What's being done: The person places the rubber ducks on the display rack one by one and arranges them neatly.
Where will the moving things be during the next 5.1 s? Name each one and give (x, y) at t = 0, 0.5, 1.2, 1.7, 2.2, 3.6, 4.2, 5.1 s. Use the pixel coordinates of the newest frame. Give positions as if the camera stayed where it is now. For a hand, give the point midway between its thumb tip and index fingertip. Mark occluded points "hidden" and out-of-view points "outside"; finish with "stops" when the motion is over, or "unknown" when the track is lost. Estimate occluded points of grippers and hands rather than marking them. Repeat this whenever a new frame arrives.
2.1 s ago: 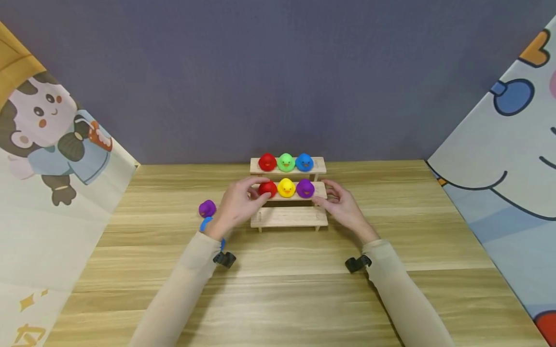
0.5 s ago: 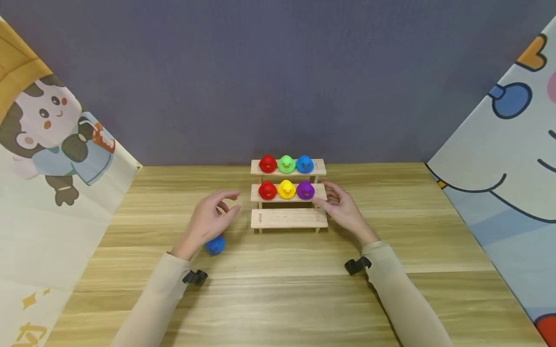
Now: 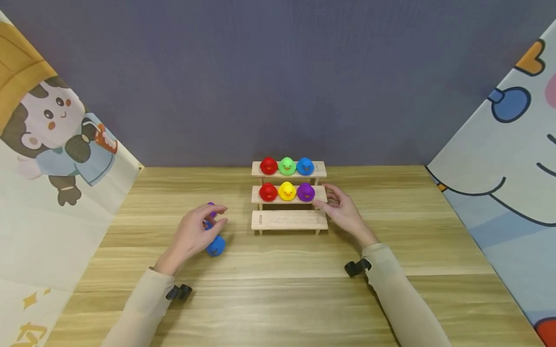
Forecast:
blue rubber duck: (216, 246) (216, 246) (218, 246) (221, 246) (228, 242) (269, 225) (281, 218) (295, 217)
left hand: (227, 217) (220, 239) (220, 249) (222, 249) (229, 245) (270, 226) (282, 219) (299, 218)

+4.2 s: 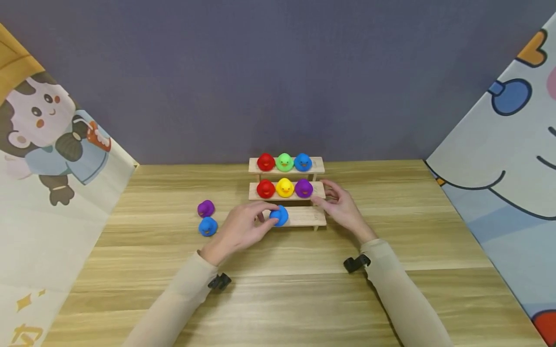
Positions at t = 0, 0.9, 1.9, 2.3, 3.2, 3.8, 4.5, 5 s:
blue rubber duck: (279, 216) (293, 215) (302, 215) stops
left hand: (280, 217) (297, 215) (309, 213) (311, 213) (309, 213) (304, 214) (305, 215) (281, 221)

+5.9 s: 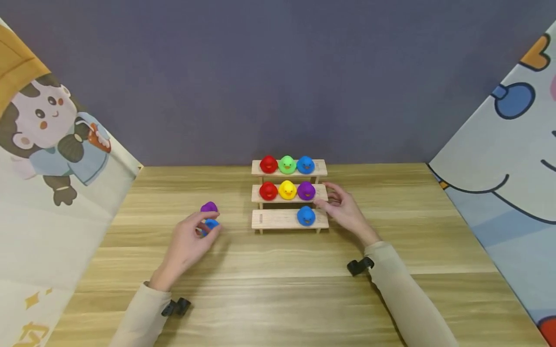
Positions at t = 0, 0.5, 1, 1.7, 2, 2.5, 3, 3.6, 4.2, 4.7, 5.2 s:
blue rubber duck: (210, 227) (211, 228) (211, 228) (210, 230) (209, 230) (210, 229) (213, 227) (219, 227) (226, 223) (233, 220) (245, 217)
left hand: (221, 224) (209, 226) (211, 229) (210, 232) (210, 231) (210, 230) (213, 228) (219, 227) (228, 225) (236, 223) (248, 219)

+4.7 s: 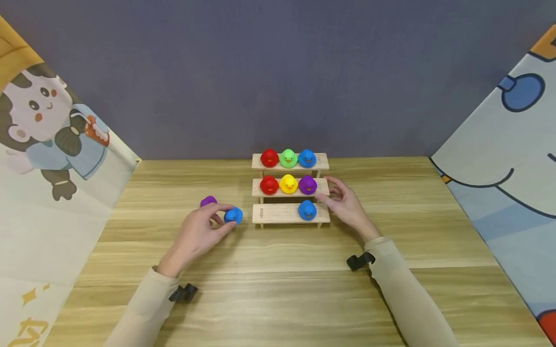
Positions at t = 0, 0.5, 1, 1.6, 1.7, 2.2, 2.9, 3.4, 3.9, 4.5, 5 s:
blue rubber duck: (234, 216) (245, 212) (256, 212) (266, 211) (267, 212) (272, 212) (279, 212) (285, 212) stops
left hand: (236, 218) (249, 214) (260, 213) (269, 214) (271, 214) (277, 214) (285, 215) (290, 214) stops

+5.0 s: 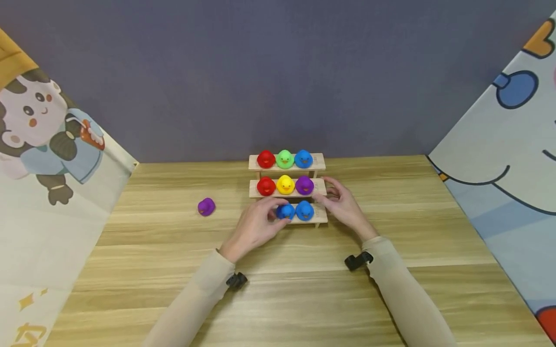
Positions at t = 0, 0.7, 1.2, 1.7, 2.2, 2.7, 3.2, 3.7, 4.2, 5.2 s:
left hand: (291, 214) (276, 216) (260, 217) (244, 216) (224, 213) (208, 210) (202, 210) stops

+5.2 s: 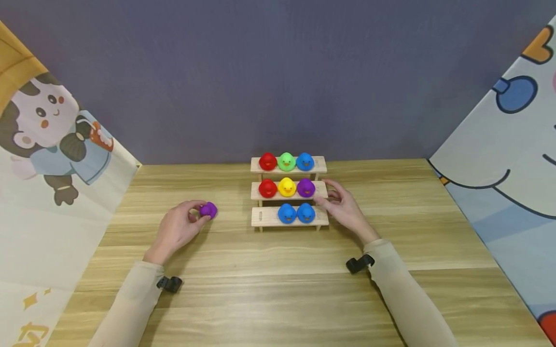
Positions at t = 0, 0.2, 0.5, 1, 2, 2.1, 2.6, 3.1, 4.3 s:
purple rubber duck: (208, 210) (211, 211) (213, 211) (217, 211) (229, 210) (231, 211) (237, 211) (249, 211) (269, 213)
left hand: (206, 212) (208, 212) (211, 212) (216, 211) (229, 213) (231, 214) (239, 214) (250, 213) (274, 217)

